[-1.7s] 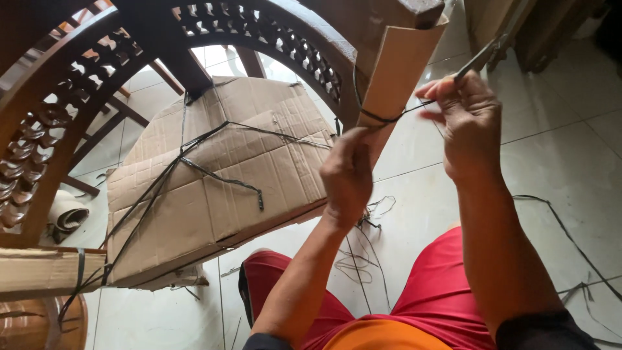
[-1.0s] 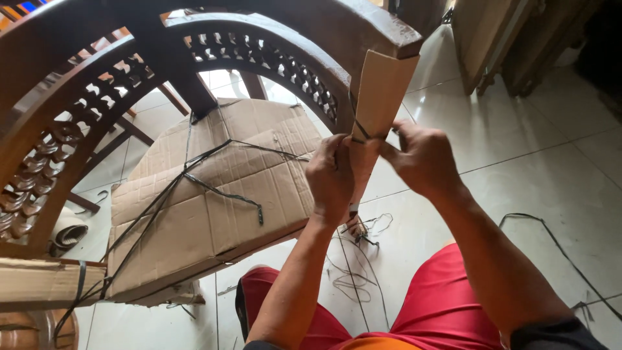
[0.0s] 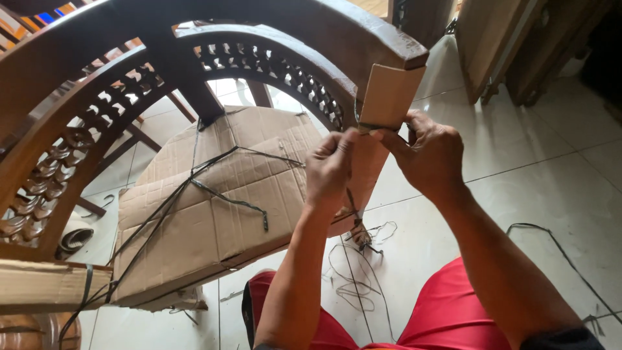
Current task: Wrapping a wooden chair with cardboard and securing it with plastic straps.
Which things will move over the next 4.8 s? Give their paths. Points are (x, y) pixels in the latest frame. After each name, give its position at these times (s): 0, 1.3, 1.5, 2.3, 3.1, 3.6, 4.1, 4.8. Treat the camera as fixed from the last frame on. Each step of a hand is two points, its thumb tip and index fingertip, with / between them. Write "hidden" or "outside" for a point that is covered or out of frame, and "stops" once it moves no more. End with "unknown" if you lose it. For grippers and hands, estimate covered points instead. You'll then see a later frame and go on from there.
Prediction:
black plastic strap: (374, 127) (376, 135) (380, 133) (386, 125) (390, 130) stops
left hand: (351, 131)/(355, 147) (347, 119)/(354, 138) (354, 116)/(356, 134) (387, 131)/(370, 137) (386, 136)/(380, 146) (392, 144)/(395, 151) (384, 144)/(389, 146) (381, 140)/(385, 142)
right hand: (379, 130)/(397, 126) (384, 145)/(403, 138) (386, 140)/(408, 144) (401, 116)/(421, 147) (396, 160)/(390, 169) (382, 172)/(378, 183) (394, 170)/(399, 169) (369, 182)/(393, 166)

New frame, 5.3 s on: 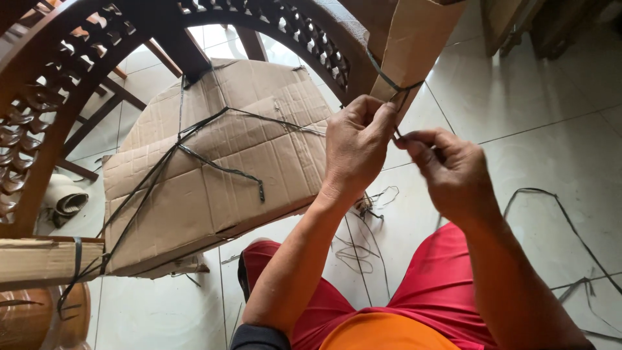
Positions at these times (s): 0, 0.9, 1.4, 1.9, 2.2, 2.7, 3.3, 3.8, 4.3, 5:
long black plastic strap: (561, 204) (561, 204) (561, 204) (561, 204) (561, 204) (561, 204) (561, 204) (561, 204) outside (519, 154)
short black plastic strap: (570, 290) (570, 290) (570, 290) (570, 290) (570, 290) (570, 290) (578, 287) (447, 209) (423, 214) (423, 214)
left hand: (390, 106)/(395, 114) (400, 111)/(395, 108) (398, 119)/(396, 109) (368, 110)/(356, 92) (393, 146)/(354, 113) (374, 144)/(345, 126) (365, 146)/(344, 125) (365, 146)/(336, 128) (372, 147)/(344, 129) (420, 241)/(416, 249)
right hand: (411, 144)/(403, 144) (411, 106)/(403, 105) (400, 103)/(401, 97) (457, 59)/(452, 67) (478, 152)/(474, 150) (475, 254)/(485, 246) (532, 307)/(552, 306) (471, 241)/(476, 255) (497, 246)/(502, 235) (456, 233)/(428, 221)

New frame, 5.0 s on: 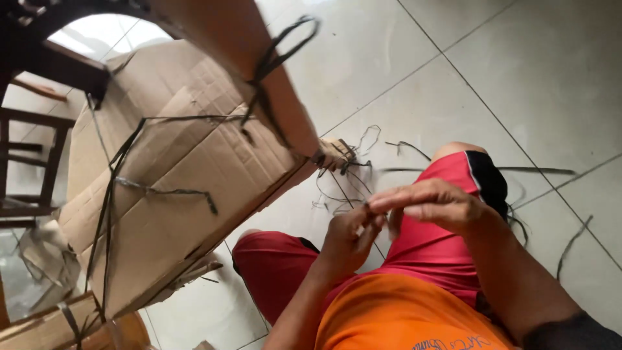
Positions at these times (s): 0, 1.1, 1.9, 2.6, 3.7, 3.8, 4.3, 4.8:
long black plastic strap: (403, 171) (333, 189) (343, 169) (347, 166) (329, 145) (329, 134) (347, 166) (323, 177)
left hand: (380, 219)/(379, 227) (317, 211)/(320, 194) (302, 184)/(305, 181) (319, 183)/(319, 181) (242, 188)/(251, 191) (246, 196)/(255, 195) (310, 200)/(316, 193) (260, 173)/(266, 170)
right hand: (407, 213)/(373, 208) (312, 202)/(301, 206) (331, 183)/(330, 185) (332, 174)/(330, 179) (373, 139)/(372, 157) (367, 144)/(369, 159) (340, 166)/(338, 174) (330, 199)/(321, 201)

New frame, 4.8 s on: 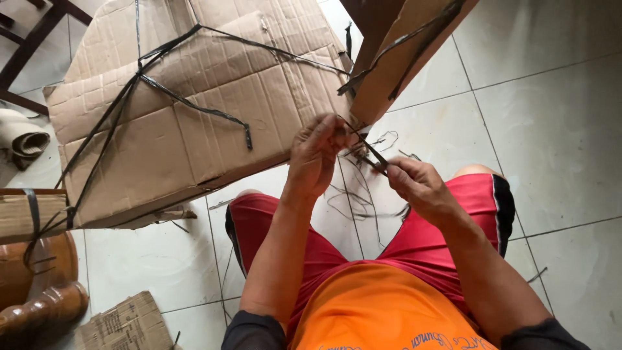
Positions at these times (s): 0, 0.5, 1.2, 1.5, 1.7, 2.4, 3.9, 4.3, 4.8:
long black plastic strap: (371, 151) (378, 146) (450, 68) (417, 128) (417, 128) (420, 128) (425, 96) (425, 105) (389, 142)
left hand: (332, 120)/(339, 118) (330, 128)/(343, 129) (318, 75)/(318, 64) (333, 72)/(301, 32) (340, 64)/(281, 20) (358, 55)/(346, 20) (273, 122)/(275, 129) (299, 140)/(306, 149) (381, 171)/(385, 171)
right hand: (390, 167)/(376, 169) (408, 160)/(396, 174) (443, 80)/(434, 84) (406, 87)/(414, 89) (407, 90)/(411, 91) (408, 85)/(398, 90) (471, 114)/(468, 136) (478, 144)/(477, 169) (387, 205)/(382, 222)

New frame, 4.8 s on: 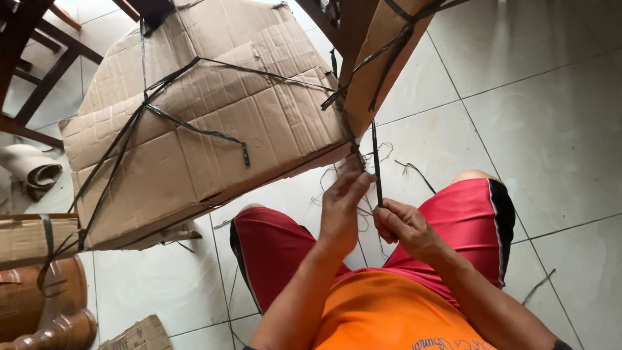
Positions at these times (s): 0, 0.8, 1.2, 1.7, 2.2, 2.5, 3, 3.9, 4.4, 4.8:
long black plastic strap: (375, 151) (364, 143) (369, 135) (366, 144) (370, 133) (364, 137) (365, 146) (369, 124) stops
left hand: (368, 177)/(372, 177) (379, 178)/(381, 179) (368, 178)/(359, 164) (363, 146)/(375, 156) (355, 149)/(362, 151) (355, 150)/(354, 143) (369, 154)/(360, 149) (345, 141)/(353, 143) (356, 153)/(361, 156) (365, 160)/(367, 162)
right hand: (378, 210)/(375, 227) (365, 160)/(379, 172) (388, 143)/(384, 162) (373, 168)/(375, 188) (382, 152)/(368, 140) (374, 140)/(362, 151) (386, 131)/(380, 133) (415, 135)/(413, 146) (413, 154)/(401, 161) (412, 157)/(399, 166)

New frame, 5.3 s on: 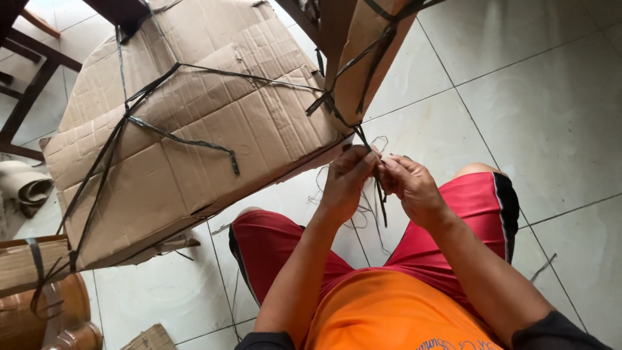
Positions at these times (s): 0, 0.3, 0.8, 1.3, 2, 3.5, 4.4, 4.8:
left hand: (371, 155)/(376, 159) (375, 153)/(376, 158) (361, 152)/(368, 159) (361, 140)/(364, 141) (364, 135)/(367, 142) (353, 137)/(356, 137) (357, 136)/(363, 139) (355, 135)/(361, 139)
right hand: (389, 161)/(380, 163) (373, 147)/(367, 140) (376, 137)/(375, 146) (365, 156)/(358, 157) (378, 143)/(379, 147) (360, 129)/(356, 137) (363, 128)/(360, 134) (372, 125)/(367, 131)

